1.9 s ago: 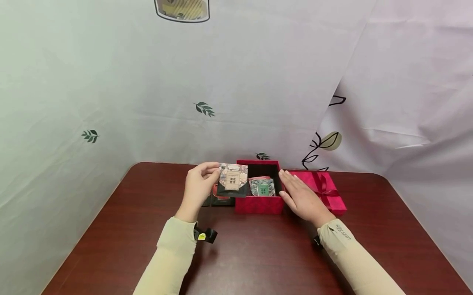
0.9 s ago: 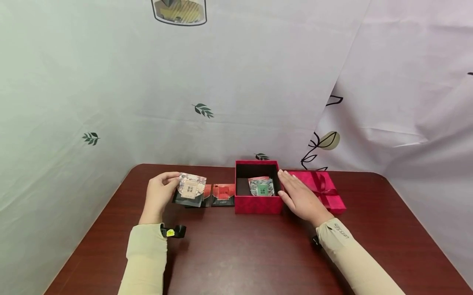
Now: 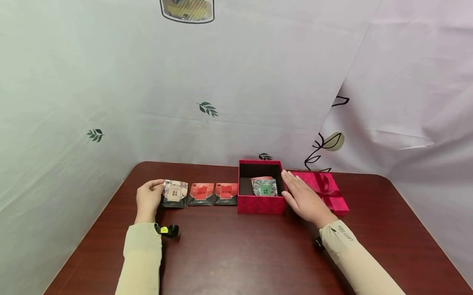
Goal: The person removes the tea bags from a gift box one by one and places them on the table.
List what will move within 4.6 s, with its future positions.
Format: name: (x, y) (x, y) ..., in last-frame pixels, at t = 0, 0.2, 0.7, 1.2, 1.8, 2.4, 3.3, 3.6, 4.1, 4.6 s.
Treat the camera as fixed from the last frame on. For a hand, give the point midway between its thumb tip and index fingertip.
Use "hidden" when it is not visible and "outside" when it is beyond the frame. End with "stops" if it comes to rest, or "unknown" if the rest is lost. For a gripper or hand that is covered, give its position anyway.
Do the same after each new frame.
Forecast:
left hand: (157, 184) (157, 184) (160, 183) (168, 178) (193, 176) (224, 182) (255, 179) (258, 177) (259, 177) (259, 186)

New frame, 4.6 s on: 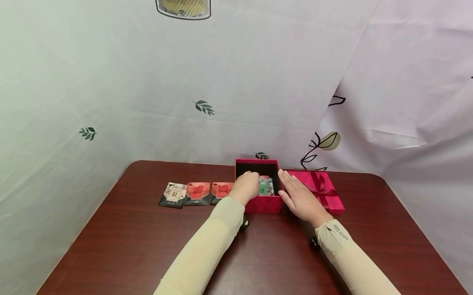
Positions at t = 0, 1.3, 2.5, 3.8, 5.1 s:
green-label tea bag: (265, 188) (269, 190) (266, 186) (257, 172) (218, 195)
left hand: (256, 185) (259, 188) (260, 176) (242, 162) (201, 183)

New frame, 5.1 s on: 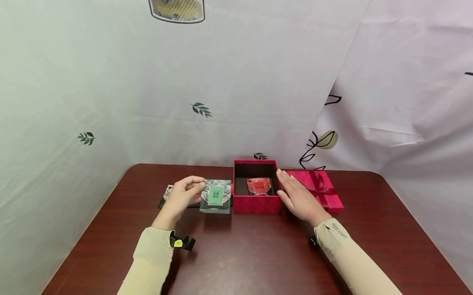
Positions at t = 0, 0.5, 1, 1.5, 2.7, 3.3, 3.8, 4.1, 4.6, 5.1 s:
green-label tea bag: (216, 196) (210, 199) (216, 213) (220, 221) stops
left hand: (200, 185) (192, 190) (201, 204) (204, 210) (204, 199) (223, 186) (239, 177) (246, 173) (254, 175) (256, 181)

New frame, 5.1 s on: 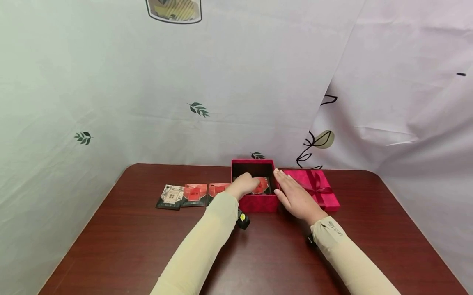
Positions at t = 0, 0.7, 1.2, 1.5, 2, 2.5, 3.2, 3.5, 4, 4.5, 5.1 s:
red-label tea bag: (261, 186) (262, 185) (262, 183) (262, 180) (264, 177) (264, 176) (260, 175) (256, 175) (244, 179) (230, 192) (209, 196)
left hand: (254, 180) (256, 184) (256, 182) (255, 178) (254, 175) (254, 172) (248, 171) (241, 172) (227, 175) (212, 186) (190, 193)

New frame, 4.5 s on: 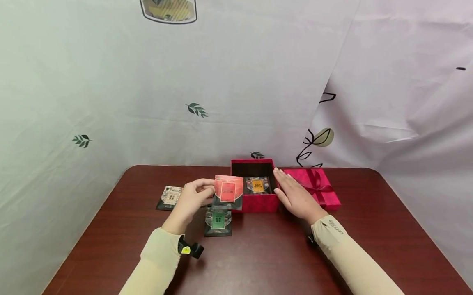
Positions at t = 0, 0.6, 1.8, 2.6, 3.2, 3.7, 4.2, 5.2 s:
red-label tea bag: (228, 193) (207, 197) (190, 216) (192, 221) (188, 220) stops
left hand: (211, 187) (190, 194) (172, 215) (174, 221) (182, 205) (204, 200) (227, 191) (253, 177)

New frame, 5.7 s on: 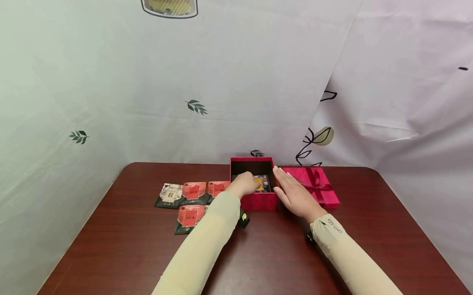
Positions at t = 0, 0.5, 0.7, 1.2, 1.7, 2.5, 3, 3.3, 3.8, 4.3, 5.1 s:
yellow-label tea bag: (259, 184) (261, 184) (260, 184) (261, 181) (261, 179) (263, 174) (262, 173) (259, 174) (250, 174) (234, 176) (202, 185)
left hand: (255, 184) (255, 183) (255, 183) (251, 182) (254, 181) (253, 175) (250, 173) (245, 176) (234, 178) (217, 183) (182, 190)

